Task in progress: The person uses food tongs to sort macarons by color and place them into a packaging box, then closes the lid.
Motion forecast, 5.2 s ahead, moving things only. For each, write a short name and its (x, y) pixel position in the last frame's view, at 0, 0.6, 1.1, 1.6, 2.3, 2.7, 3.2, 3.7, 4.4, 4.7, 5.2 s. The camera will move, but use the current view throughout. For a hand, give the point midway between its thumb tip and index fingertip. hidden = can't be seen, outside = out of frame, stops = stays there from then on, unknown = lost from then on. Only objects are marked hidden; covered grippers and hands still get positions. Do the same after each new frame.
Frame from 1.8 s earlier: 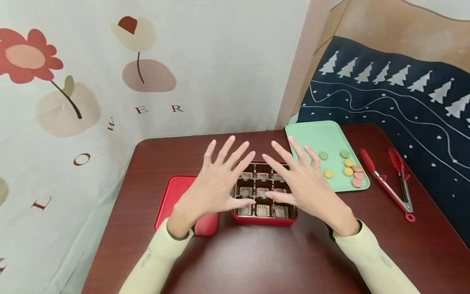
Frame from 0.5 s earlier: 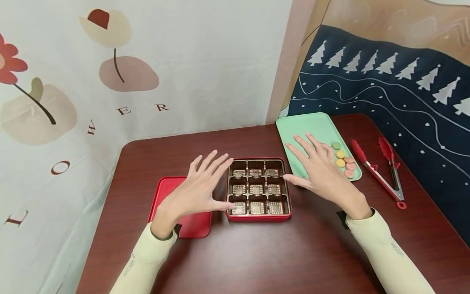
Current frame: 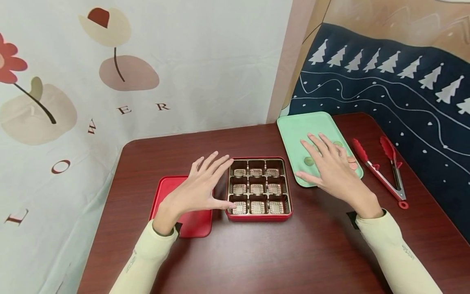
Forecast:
left hand: (227, 183) (227, 188) (225, 190) stops
right hand: (293, 158) (311, 161) (329, 159) (339, 157) (359, 157) (368, 159) (372, 162) (377, 167) (385, 171) (389, 171) (388, 181)

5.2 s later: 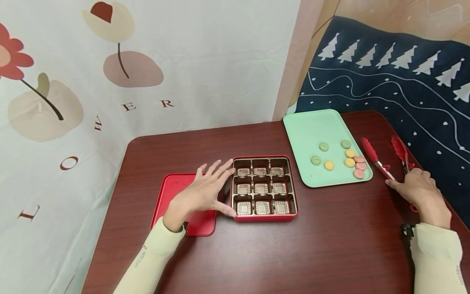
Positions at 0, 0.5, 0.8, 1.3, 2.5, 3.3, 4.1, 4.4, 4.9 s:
red and steel food tongs: (397, 171) (400, 169) (401, 169) (399, 153) (371, 153) (358, 158) (354, 161) stops
right hand: (399, 183) (403, 178) (402, 179) (401, 160) (369, 163) (359, 164) (355, 167) stops

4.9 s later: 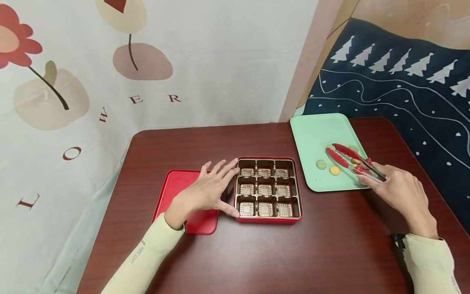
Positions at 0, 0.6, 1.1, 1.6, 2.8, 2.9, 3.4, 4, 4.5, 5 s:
red and steel food tongs: (363, 166) (359, 164) (357, 164) (351, 167) (332, 176) (331, 177) (326, 177) stops
green macaron: (330, 149) (324, 147) (320, 146) (311, 150) (290, 161) (289, 163) (285, 164) (283, 165) (281, 171) (281, 171)
right hand: (360, 172) (358, 171) (356, 171) (351, 174) (333, 184) (331, 184) (326, 184) stops

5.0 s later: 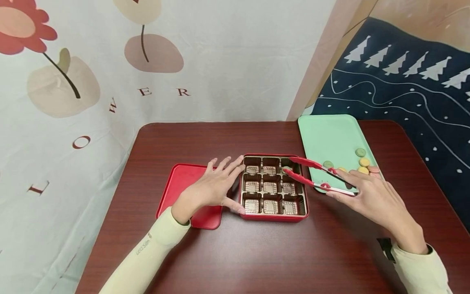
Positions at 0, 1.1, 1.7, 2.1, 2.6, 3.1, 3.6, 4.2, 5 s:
red and steel food tongs: (329, 179) (341, 179) (347, 180) (351, 180) (356, 177) (360, 177) stops
right hand: (329, 185) (341, 186) (347, 187) (352, 187) (356, 185) (361, 185) stops

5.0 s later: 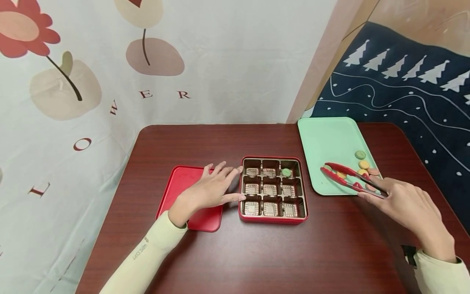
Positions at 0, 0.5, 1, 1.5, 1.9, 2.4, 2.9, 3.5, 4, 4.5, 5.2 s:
red and steel food tongs: (361, 182) (360, 181) (360, 183) (356, 183) (352, 184) (344, 187) (334, 192) (328, 196) stops
green macaron: (327, 168) (326, 166) hidden hidden hidden hidden hidden hidden hidden hidden (287, 190)
right hand: (360, 189) (361, 189) (360, 188) (356, 190) (353, 192) (344, 195) (332, 200) (325, 204) stops

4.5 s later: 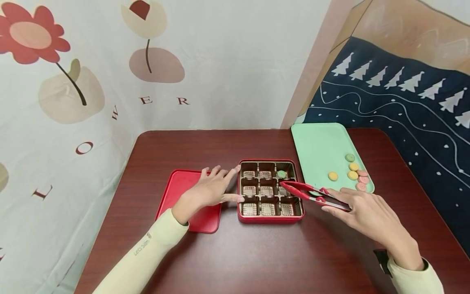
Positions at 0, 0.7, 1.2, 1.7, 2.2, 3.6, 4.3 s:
red and steel food tongs: (322, 195) (322, 196) (325, 195) (330, 193) (335, 189) (345, 183) (356, 178)
right hand: (321, 203) (320, 203) (324, 202) (330, 199) (334, 196) (346, 190) (357, 185)

